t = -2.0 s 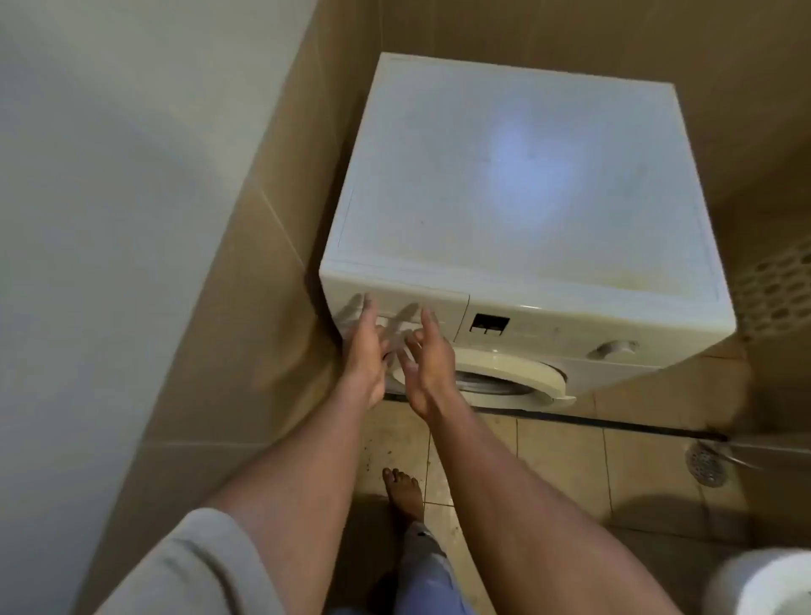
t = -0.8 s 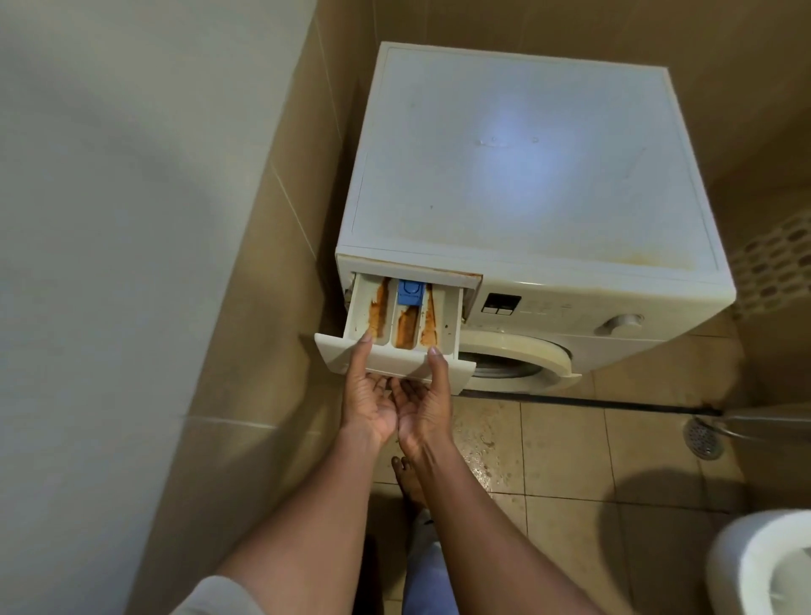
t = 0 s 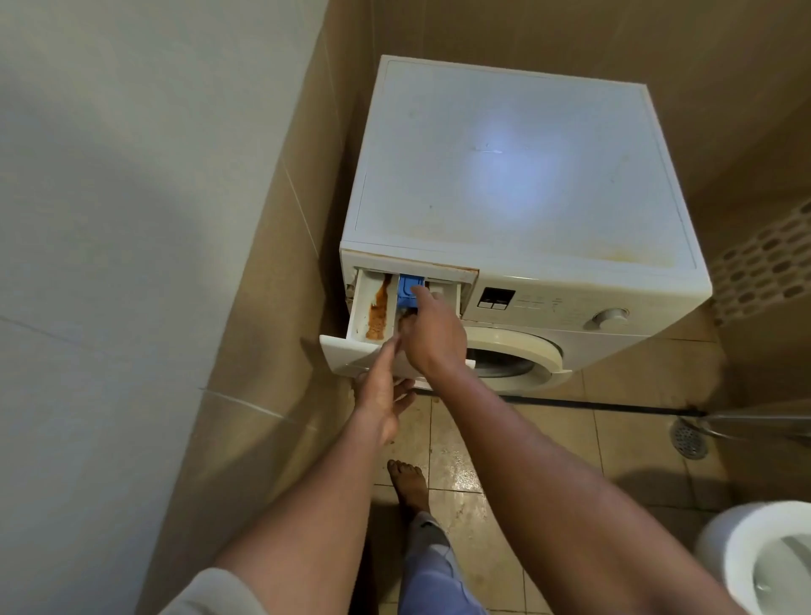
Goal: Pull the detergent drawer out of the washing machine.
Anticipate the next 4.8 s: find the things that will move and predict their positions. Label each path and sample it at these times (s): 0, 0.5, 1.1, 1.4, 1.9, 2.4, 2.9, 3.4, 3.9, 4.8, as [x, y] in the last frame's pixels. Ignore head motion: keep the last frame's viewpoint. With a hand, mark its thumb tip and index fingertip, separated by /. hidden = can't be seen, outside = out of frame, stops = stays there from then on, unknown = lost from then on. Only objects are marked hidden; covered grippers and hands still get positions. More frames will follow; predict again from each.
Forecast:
white detergent drawer with blue insert: [397, 323] [396, 320] [395, 320] [394, 318] [392, 317] [393, 314] [390, 321] [394, 346] [457, 376] outside
left hand: [408, 334]/[401, 349] [405, 348]/[397, 349] [403, 347]/[395, 350] [403, 345]/[395, 346] [399, 342]/[390, 346] [399, 336]/[386, 341] [396, 353]/[388, 354] [390, 414]/[390, 399] [429, 445]/[432, 421] outside
right hand: [406, 318]/[410, 290] [404, 334]/[411, 287] [404, 333]/[413, 287] [400, 331]/[411, 286] [399, 331]/[410, 284] [397, 327]/[410, 282] [394, 340]/[408, 291] [400, 374]/[412, 325] [502, 396]/[510, 387] outside

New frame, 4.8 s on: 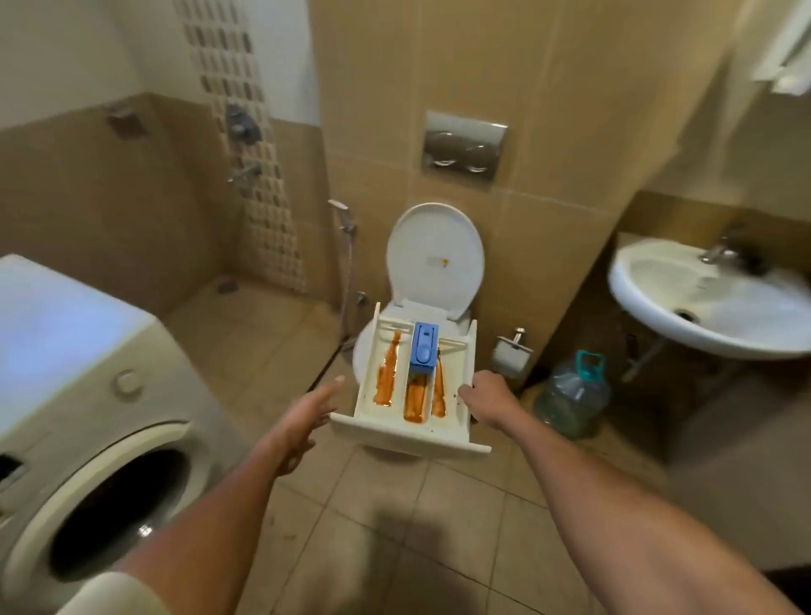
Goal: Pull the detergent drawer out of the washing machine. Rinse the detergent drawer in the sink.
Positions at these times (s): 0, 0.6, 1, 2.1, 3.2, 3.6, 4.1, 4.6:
white detergent drawer with blue insert: [417, 391] [714, 336] [749, 291] [735, 282] [731, 281] [734, 285] [721, 283] [739, 286]
chrome faucet lever: [729, 240] [729, 240] [729, 240] [729, 240] [729, 226] [731, 225] [738, 225] [738, 225]
left hand: [346, 368]/[343, 385] [675, 340]/[671, 345] [732, 293]/[723, 299] [709, 277]/[698, 283] [696, 276]/[696, 279] [708, 283]/[697, 294] [693, 284]/[688, 288] [704, 263]/[698, 277]
right hand: [464, 387]/[467, 400] [764, 336]/[762, 348] outside [775, 287]/[753, 281] [744, 223]/[741, 229] [742, 221]/[738, 228] [754, 258]/[762, 258] [775, 287]/[767, 296]

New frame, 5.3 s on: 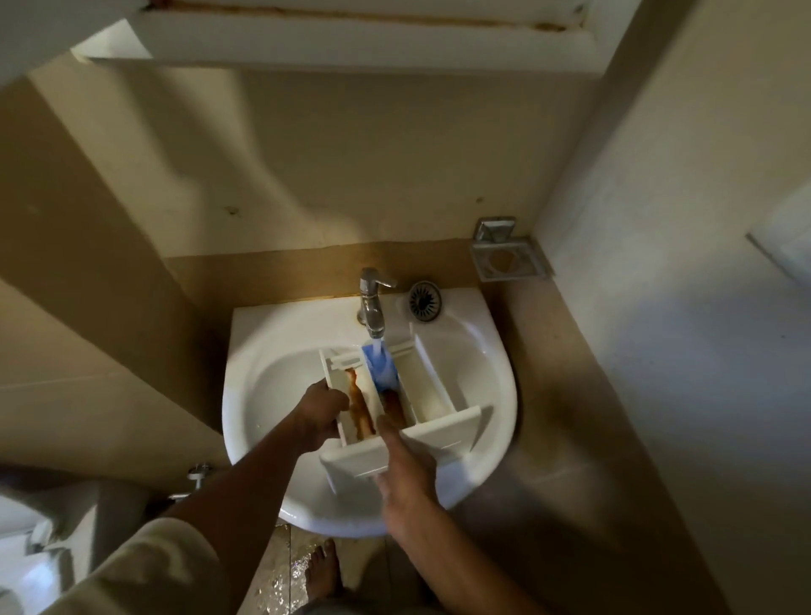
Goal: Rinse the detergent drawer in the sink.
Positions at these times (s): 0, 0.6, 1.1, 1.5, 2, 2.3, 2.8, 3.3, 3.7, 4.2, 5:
white detergent drawer with blue insert: [390, 412] [380, 412] [385, 427] [415, 397] [388, 389] [363, 412] [366, 436] [386, 430] [344, 401] [368, 405] [360, 399]
left hand: [346, 411]/[358, 393] [340, 390]/[350, 381] [363, 372]/[369, 364] [364, 353]/[352, 341] [333, 333]/[330, 331] [317, 323]/[321, 346] [284, 384]/[287, 397] [336, 442]/[338, 433] [347, 432]/[337, 417] [344, 448]/[339, 427] [326, 427]/[333, 424]
right hand: [367, 419]/[393, 428] [425, 415]/[427, 443] [389, 455]/[385, 456] [382, 432]/[398, 426] [373, 441]/[374, 427] [366, 451]/[366, 458] [408, 438]/[415, 449] [402, 356]/[406, 379] [413, 371]/[430, 380] [434, 419]/[412, 392] [376, 343]/[365, 344]

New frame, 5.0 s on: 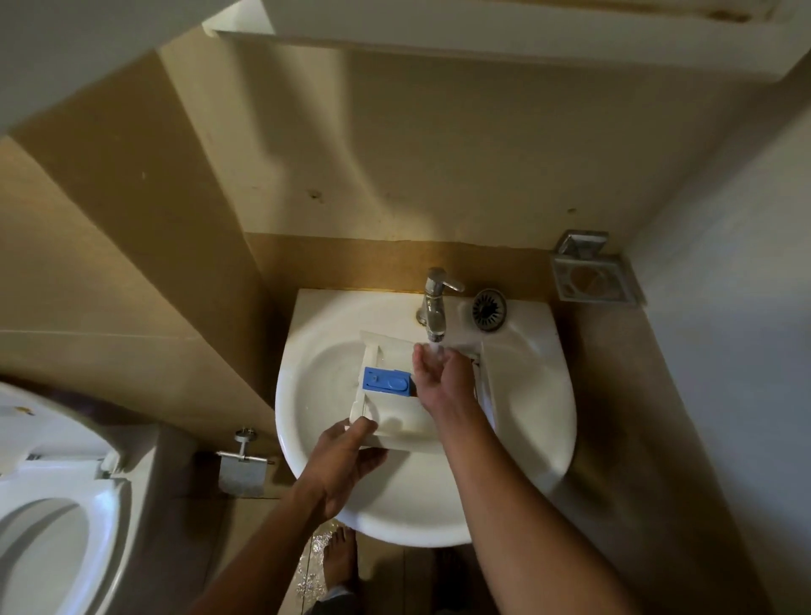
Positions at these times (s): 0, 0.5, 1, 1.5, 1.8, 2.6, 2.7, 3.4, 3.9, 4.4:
white detergent drawer with blue insert: [412, 402] [411, 409] [415, 401] [410, 401] [409, 410] [433, 421] [423, 417] [421, 427] [437, 429] [448, 402]
left hand: [374, 424]/[381, 422] [367, 428]/[373, 425] [371, 420]/[379, 415] [370, 409]/[358, 408] [412, 384]/[368, 383] [413, 399]/[419, 394] [355, 393]/[369, 402] [371, 406]/[372, 413] [409, 434]/[411, 431] [439, 434]/[432, 420]
right hand: [434, 347]/[424, 346] [410, 348]/[408, 349] [426, 348]/[421, 347] [464, 380]/[462, 356] [424, 457]/[413, 393] [443, 471]/[431, 444] [453, 474]/[439, 435] [467, 497]/[430, 437] [505, 448]/[478, 435] [509, 388]/[488, 394]

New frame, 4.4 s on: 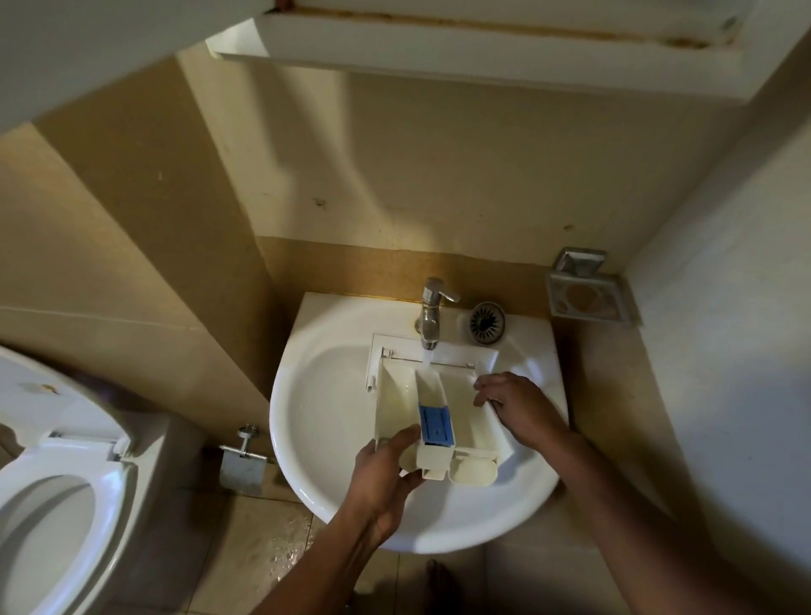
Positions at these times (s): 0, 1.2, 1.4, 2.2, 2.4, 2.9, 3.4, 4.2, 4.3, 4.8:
white detergent drawer with blue insert: [433, 410] [416, 411] [385, 434] [424, 419] [431, 419] [431, 426] [430, 395] [430, 418] [424, 419] [414, 422]
left hand: [419, 439]/[414, 426] [389, 439]/[390, 422] [345, 452]/[341, 438] [373, 405]/[381, 413] [383, 396]/[391, 410] [388, 404]/[400, 423] [378, 416]/[389, 452] [364, 357]/[397, 391] [370, 350]/[399, 384] [364, 357]/[389, 375]
right hand: [499, 401]/[476, 406] [481, 412]/[460, 407] [456, 436]/[433, 436] [497, 433]/[477, 405] [503, 433]/[488, 412] [490, 444]/[497, 402] [462, 384]/[467, 356] [489, 368]/[487, 379] [482, 372]/[481, 386] [461, 375]/[467, 385]

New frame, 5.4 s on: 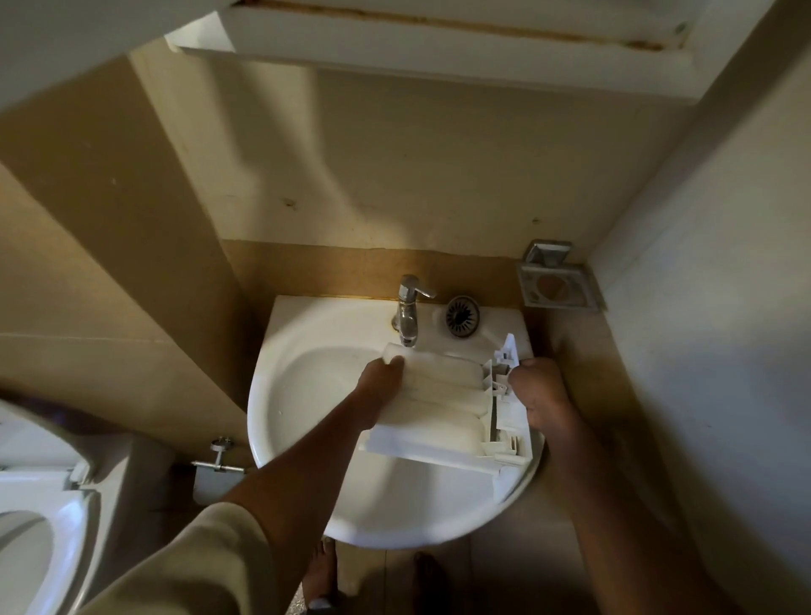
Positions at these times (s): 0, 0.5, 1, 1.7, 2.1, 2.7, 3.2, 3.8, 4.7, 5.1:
white detergent drawer with blue insert: [444, 412] [404, 406] [425, 409] [400, 422] [415, 440] [415, 437] [378, 409] [416, 425] [425, 406] [424, 399]
left hand: [398, 353]/[395, 373] [376, 352]/[362, 369] [382, 358]/[384, 374] [331, 342]/[345, 381] [363, 388]/[377, 424] [376, 429]/[374, 438] [348, 423]/[346, 423] [349, 410]/[335, 449] [369, 406]/[373, 424] [379, 404]/[377, 407]
right hand: [512, 382]/[505, 380] [471, 382]/[463, 380] [488, 378]/[480, 383] [459, 398]/[440, 392] [438, 378]/[430, 385] [397, 382]/[395, 360] [423, 389]/[430, 399] [440, 385]/[432, 380] [454, 355]/[469, 363] [432, 366]/[447, 377]

